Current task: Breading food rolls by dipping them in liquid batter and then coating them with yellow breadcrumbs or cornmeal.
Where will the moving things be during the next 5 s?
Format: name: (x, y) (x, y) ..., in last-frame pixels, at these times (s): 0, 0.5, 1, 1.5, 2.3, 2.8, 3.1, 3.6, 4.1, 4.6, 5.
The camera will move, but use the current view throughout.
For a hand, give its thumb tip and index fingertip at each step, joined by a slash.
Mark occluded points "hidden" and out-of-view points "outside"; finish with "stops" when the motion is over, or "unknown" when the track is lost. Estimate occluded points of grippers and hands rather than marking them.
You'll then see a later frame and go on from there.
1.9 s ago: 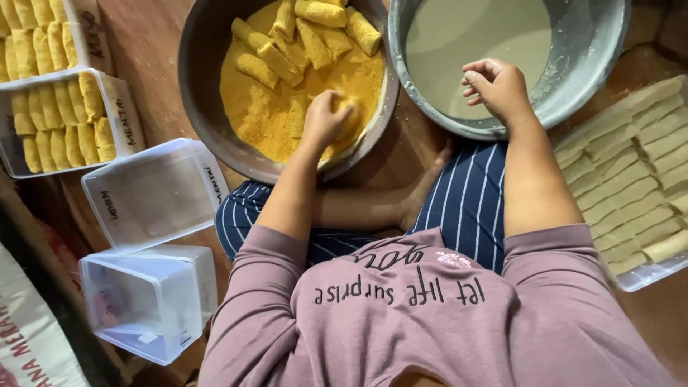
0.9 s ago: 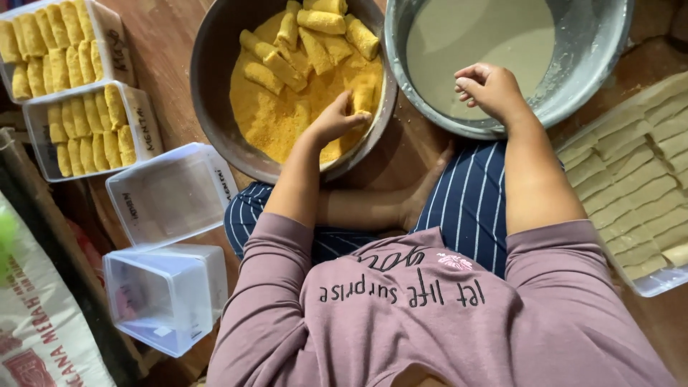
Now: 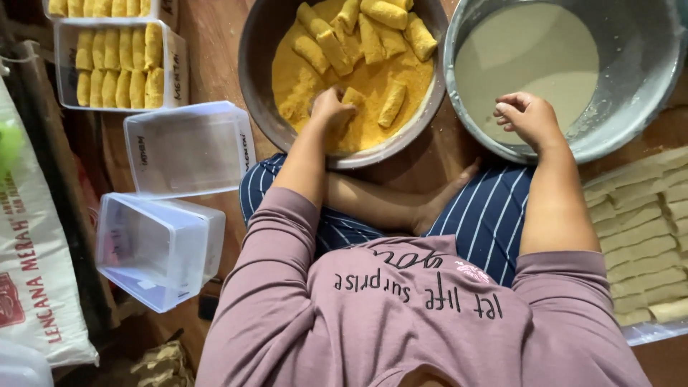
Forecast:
yellow breaded roll: (347, 106) (340, 100) (267, 80) (224, 162) (230, 168) stops
yellow breaded roll: (311, 54) (311, 54) (311, 54) (311, 54) (287, 54) (282, 59) (191, 117) (216, 172) stops
yellow breaded roll: (334, 51) (334, 51) (334, 51) (334, 51) (334, 51) (334, 51) (334, 51) (334, 51) (321, 69) (338, 64) (200, 113)
left hand: (353, 113)/(342, 100) (324, 75)/(342, 87) (269, 85)/(249, 66) (223, 164)/(210, 139) (291, 43)/(289, 57) (279, 73)/(242, 37) (178, 126)/(154, 103) (206, 171)/(205, 161) (310, 66)/(298, 61) (340, 75)/(317, 47) (186, 117)/(170, 97)
right hand: (502, 107)/(498, 103) (498, 107)/(493, 103) (474, 108)/(471, 106) (473, 114)/(472, 110) (482, 113)/(479, 110) (480, 113)/(477, 111) (473, 115)/(469, 112) (467, 123)/(467, 121) (482, 119)/(478, 114) (481, 114)/(477, 111) (476, 114)/(472, 111)

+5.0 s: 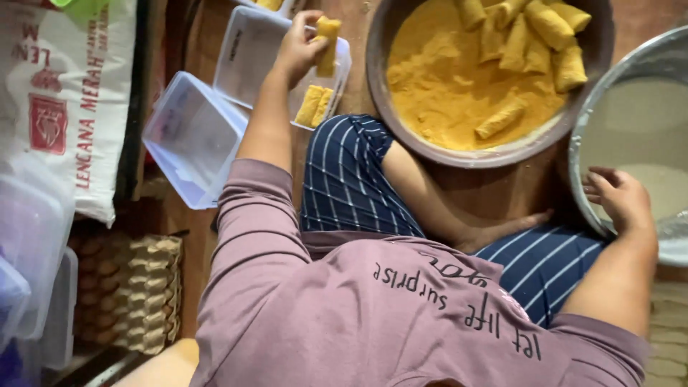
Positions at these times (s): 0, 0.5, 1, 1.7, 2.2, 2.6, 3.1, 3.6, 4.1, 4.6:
yellow breaded roll: (327, 46) (292, 102) (296, 107) stops
yellow breaded roll: (471, 11) (471, 11) (452, 1) (462, 29) (272, 87) (279, 101) (284, 103) stops
yellow breaded roll: (510, 9) (510, 9) (510, 9) (510, 9) (510, 9) (510, 9) (510, 9) outside (292, 39) (265, 92)
left hand: (324, 44)/(321, 17) (290, 100)/(292, 97) outside (468, 45)/(478, 17) (278, 95)/(267, 73) (280, 104)/(278, 96) (478, 6)/(478, 2) (540, 6)/outside (285, 44)/(283, 24) (265, 93)/(256, 89)
right hand: (595, 177)/(590, 172) (590, 175)/(588, 175) (609, 186)/(604, 179) (599, 188)/(595, 183) (586, 174)/(583, 171) (587, 172)/(587, 172) (607, 186)/(604, 180) (614, 191)/(610, 185) (592, 176)/(589, 171) (593, 181)/(588, 172)

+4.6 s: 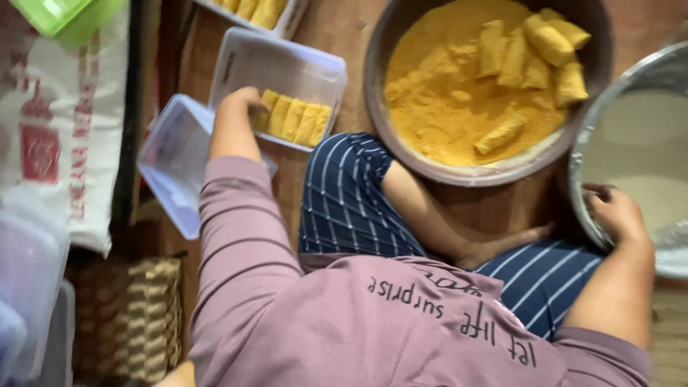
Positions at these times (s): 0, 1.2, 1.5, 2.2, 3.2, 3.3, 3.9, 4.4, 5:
yellow breaded roll: (490, 48) (408, 47) (261, 85) (257, 113) stops
yellow breaded roll: (513, 58) (513, 58) (513, 58) (513, 58) (503, 107) (509, 97) (281, 65) (240, 102) (245, 105)
left hand: (265, 114)/(257, 109) (409, 45)/(409, 28) (264, 83)/(259, 62) (270, 101)/(255, 102) (514, 104)/(511, 84) (519, 112)/(524, 76) (282, 66)/(279, 39) (236, 94)/(239, 81) (266, 71)/(254, 65)
right hand: (593, 201)/(587, 192) (599, 200)/(595, 196) (595, 200)/(592, 197) (593, 206)/(591, 198) (606, 216)/(604, 207) (605, 215)/(603, 207) (593, 208)/(593, 207) stops

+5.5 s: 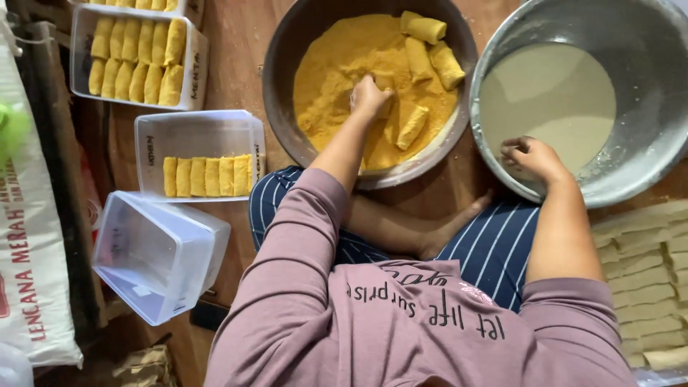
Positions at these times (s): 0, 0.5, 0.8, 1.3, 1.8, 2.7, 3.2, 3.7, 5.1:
yellow breaded roll: (384, 95) (348, 92) (229, 120) (245, 128) (247, 135) stops
yellow breaded roll: (425, 28) (425, 28) (425, 28) (425, 28) (425, 28) (362, 40) (219, 132) (242, 127) hidden
yellow breaded roll: (418, 60) (418, 60) (418, 60) (418, 60) (418, 60) (418, 60) (418, 60) (418, 60) (263, 84)
left hand: (389, 94)/(377, 84) (349, 106)/(311, 65) (229, 128)/(190, 110) (243, 131)/(234, 117) (351, 63)/(362, 43) (348, 38)/(346, 18) (206, 124)/(207, 119) (232, 119)/(227, 117) (259, 89)/(250, 70)
right hand: (508, 152)/(507, 149) (505, 150)/(497, 146) (500, 156)/(497, 151) (498, 156)/(497, 150) (503, 152)/(505, 145) (491, 151)/(490, 148) (497, 148)/(496, 144) (492, 145)/(494, 140) (492, 146)/(490, 140)

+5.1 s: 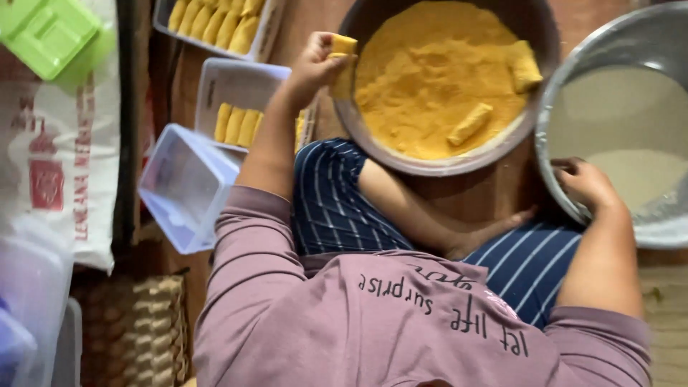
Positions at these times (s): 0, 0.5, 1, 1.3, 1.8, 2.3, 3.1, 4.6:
yellow breaded roll: (470, 124) (470, 124) (470, 124) (470, 124) (470, 124) (470, 124) (470, 124) (445, 104)
yellow breaded roll: (343, 59) (270, 92) (280, 97) (285, 100) stops
yellow breaded roll: (523, 67) (523, 67) (523, 67) (523, 67) (483, 64) (257, 89) hidden (277, 103)
left hand: (345, 61)/(339, 41) (272, 87)/(257, 78) (308, 76)/(300, 73) (515, 74)/(535, 69) (491, 70)/(495, 51) (260, 85)/(251, 77) (314, 78)/(299, 61) (447, 115)/(451, 86)
right hand: (559, 174)/(557, 167) (555, 174)/(559, 170) (563, 181)/(563, 175) (579, 177)/(580, 168) (566, 175)/(566, 168) (555, 175)/(555, 170) (662, 158)/(665, 154) (570, 163)/(573, 160)

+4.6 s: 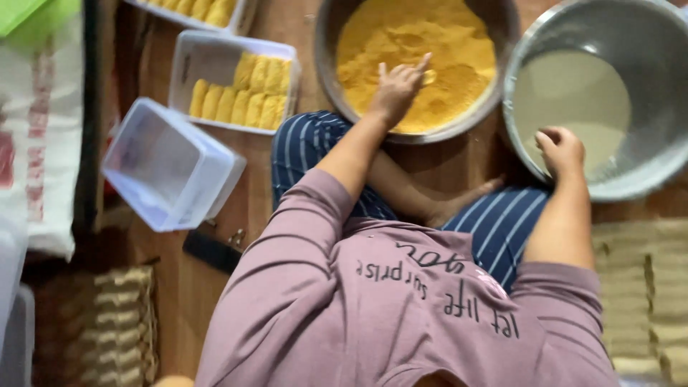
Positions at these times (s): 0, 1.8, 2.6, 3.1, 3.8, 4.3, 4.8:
pale uncoated roll: hidden hidden outside outside outside (658, 149) (684, 132)
right hand: (541, 137)/(543, 134) outside outside outside outside (653, 153)/(658, 151) outside/(676, 115)

